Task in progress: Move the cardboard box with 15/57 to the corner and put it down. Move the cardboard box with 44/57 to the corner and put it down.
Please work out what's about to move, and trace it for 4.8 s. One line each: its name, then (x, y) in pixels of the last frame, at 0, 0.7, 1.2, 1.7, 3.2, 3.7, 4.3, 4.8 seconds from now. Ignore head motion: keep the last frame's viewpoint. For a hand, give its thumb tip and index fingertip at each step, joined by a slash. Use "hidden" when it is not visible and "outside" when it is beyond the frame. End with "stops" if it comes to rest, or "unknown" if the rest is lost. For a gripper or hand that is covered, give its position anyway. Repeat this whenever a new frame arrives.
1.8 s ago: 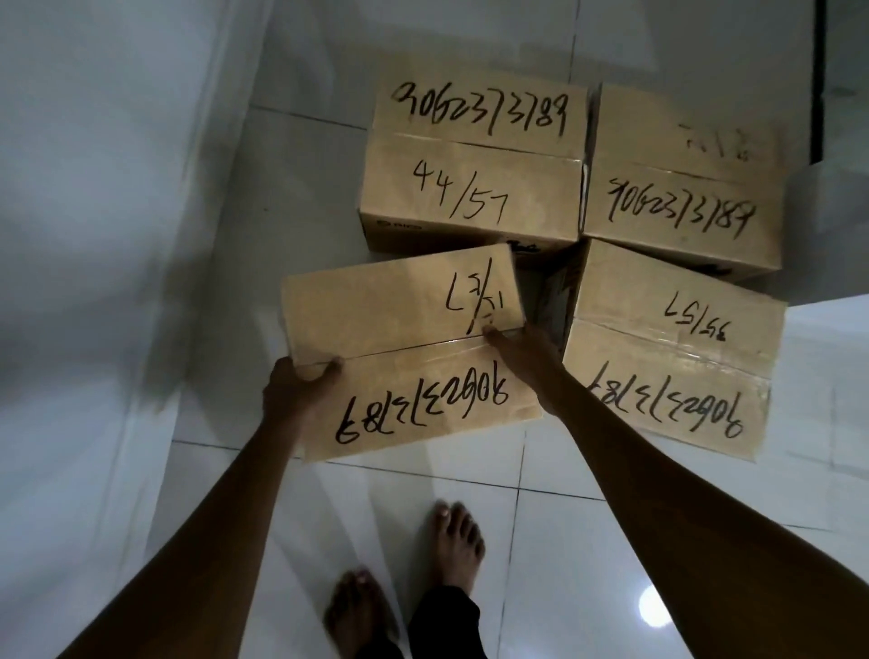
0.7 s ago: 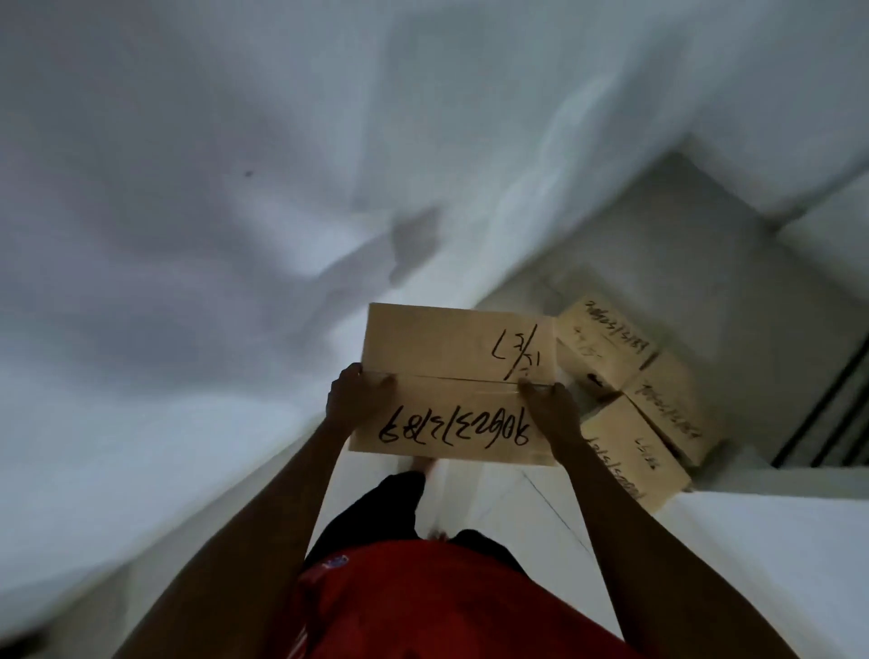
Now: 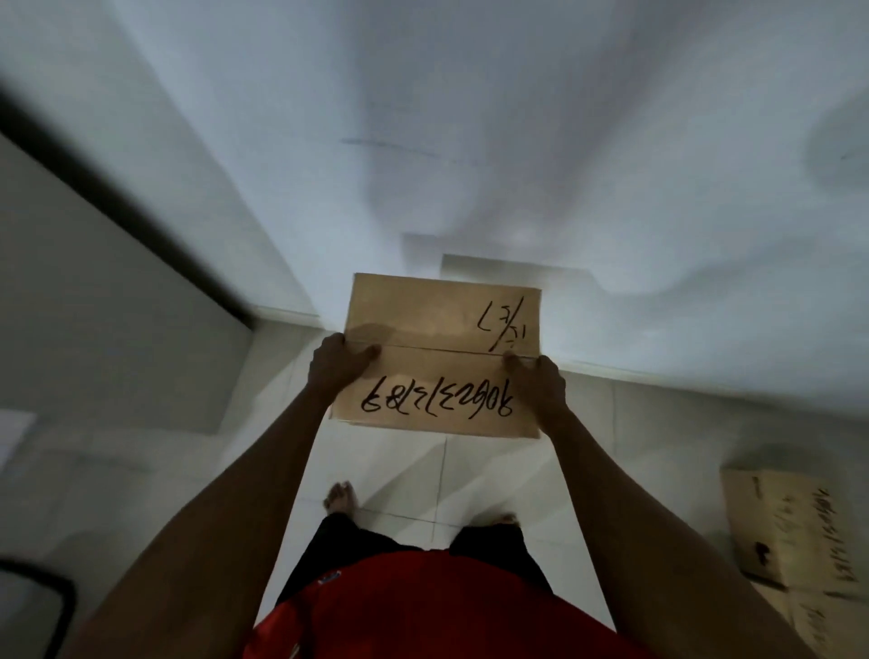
cardboard box marked 15/57: (441, 355) (280, 341) (289, 355) (287, 342) (377, 352) stops
left hand: (380, 346)/(355, 346) (234, 342)/(204, 335) (255, 353)/(240, 349) (269, 353)/(258, 333) (668, 501)/(676, 458) outside outside (823, 495)/(817, 478)
right hand: (508, 348)/(518, 359) (316, 332)/(336, 336) (315, 356)/(327, 360) (319, 350)/(329, 351) (744, 614)/(785, 643) outside outside (842, 564)/(846, 583)

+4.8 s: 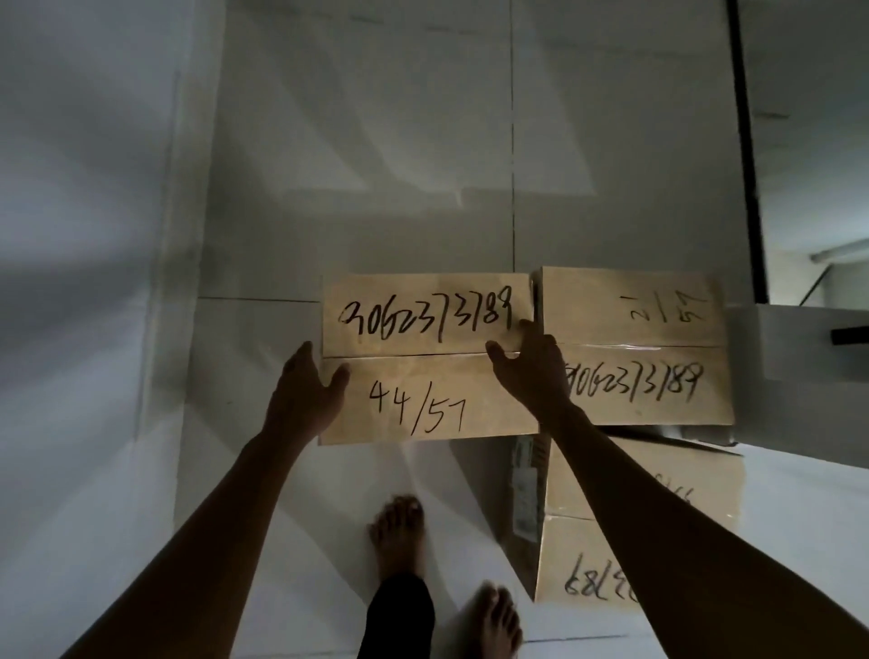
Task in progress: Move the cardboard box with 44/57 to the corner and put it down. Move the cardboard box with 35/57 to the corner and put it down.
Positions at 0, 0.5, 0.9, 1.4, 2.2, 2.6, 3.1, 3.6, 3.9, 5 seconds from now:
cardboard box marked 44/57: (428, 357) (403, 355) (350, 453) hidden hidden hidden outside outside outside outside
left hand: (352, 363)/(318, 346) (337, 376)/(295, 359) outside/(44, 640) unknown
right hand: (485, 346)/(514, 327) (449, 363)/(500, 318) (425, 505)/(522, 349) unknown

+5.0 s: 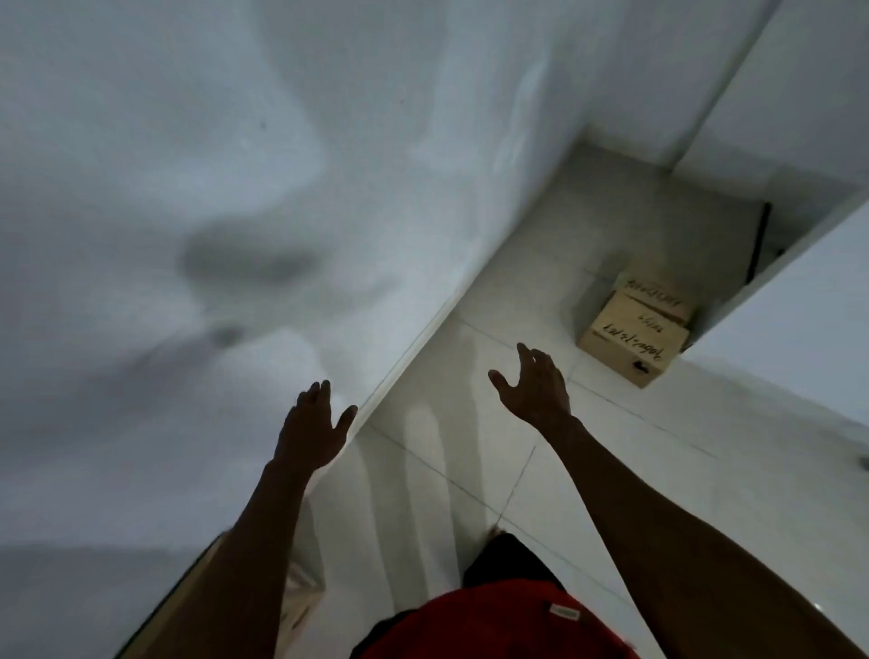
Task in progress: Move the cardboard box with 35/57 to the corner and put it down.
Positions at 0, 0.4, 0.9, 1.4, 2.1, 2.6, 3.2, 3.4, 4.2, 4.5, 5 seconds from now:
cardboard box marked 35/57: (633, 338) (633, 338) (633, 338) (633, 338) (631, 335) (642, 276) (620, 193) (576, 216) (391, 441) (352, 480) (333, 508)
left hand: (351, 408)/(321, 382) (525, 297)/(499, 274) (601, 222)/(583, 209) (637, 212)/(622, 205) (610, 306)/(593, 302) (625, 251)/(610, 252) (590, 178)/(567, 186) (552, 211)/(527, 223) (353, 489)/(332, 518) (314, 527)/(297, 545) (322, 534)/(288, 553)
right hand: (494, 371)/(525, 345) (624, 299)/(651, 289) (687, 232)/(708, 232) (689, 230)/(703, 233) (651, 329)/(675, 340) (669, 269)/(693, 281) (650, 182)/(667, 175) (603, 195)/(612, 185) (401, 396)/(405, 367) (357, 447)/(359, 418) (347, 485)/(353, 461)

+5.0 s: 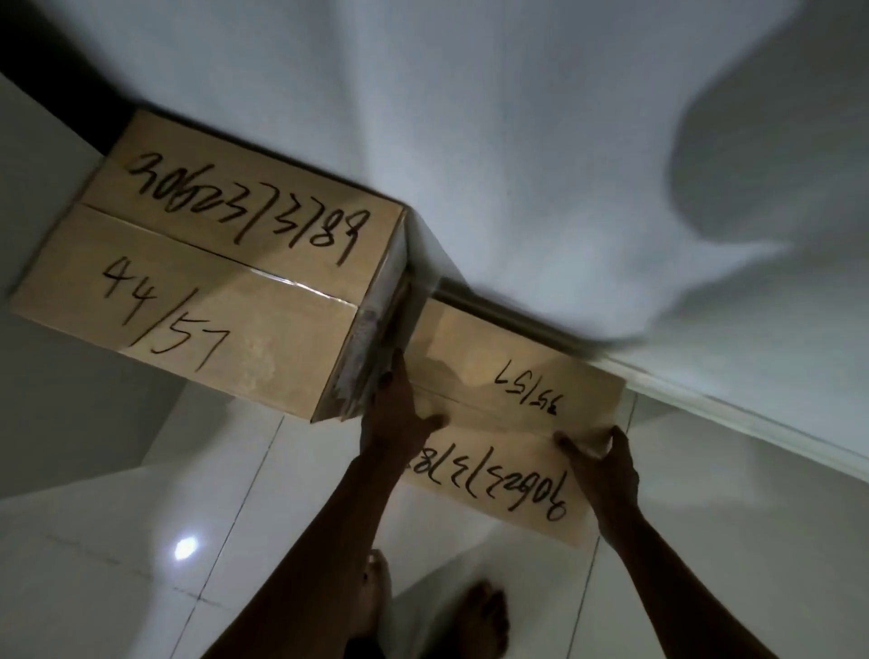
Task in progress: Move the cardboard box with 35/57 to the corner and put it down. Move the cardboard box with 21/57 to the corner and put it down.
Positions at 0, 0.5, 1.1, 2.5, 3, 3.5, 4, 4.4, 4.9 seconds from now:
cardboard box marked 35/57: (505, 419) (482, 391) (449, 381) stops
left hand: (454, 416)/(404, 355) (433, 411)/(412, 351) outside/(508, 374) unknown
right hand: (556, 435)/(602, 424) (537, 405)/(578, 409) outside unknown

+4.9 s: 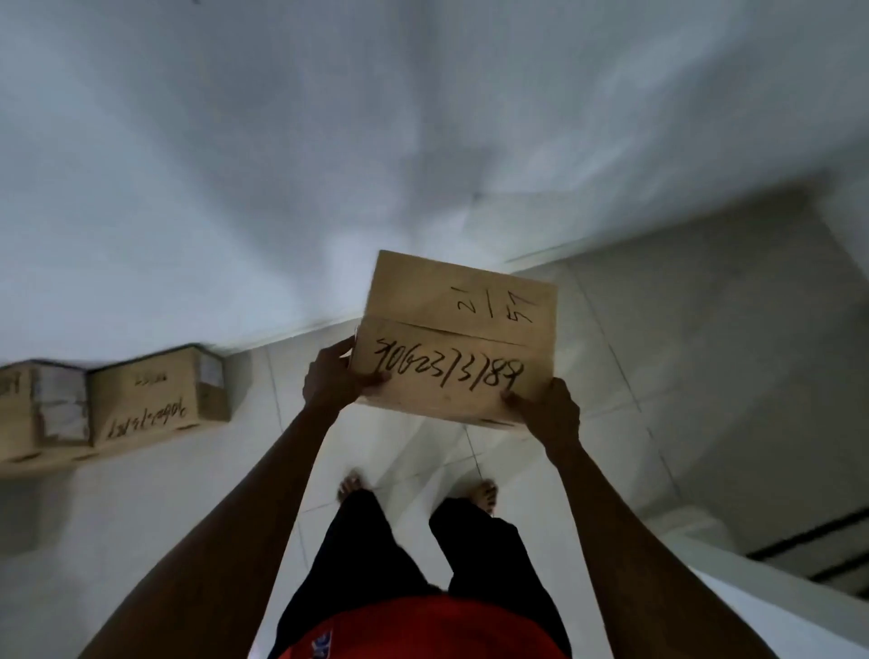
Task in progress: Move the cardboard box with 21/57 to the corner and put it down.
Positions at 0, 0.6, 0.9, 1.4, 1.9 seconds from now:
cardboard box marked 21/57: (456, 337) (213, 373) (154, 375) (183, 383) (172, 367)
left hand: (387, 379)/(353, 341) (43, 452)/(20, 434) outside (64, 426)/(45, 416) (74, 420)/(47, 402)
right hand: (493, 392)/(535, 384) (167, 408)/(223, 380) (99, 399)/(151, 370) (138, 401)/(172, 382) (123, 398)/(157, 374)

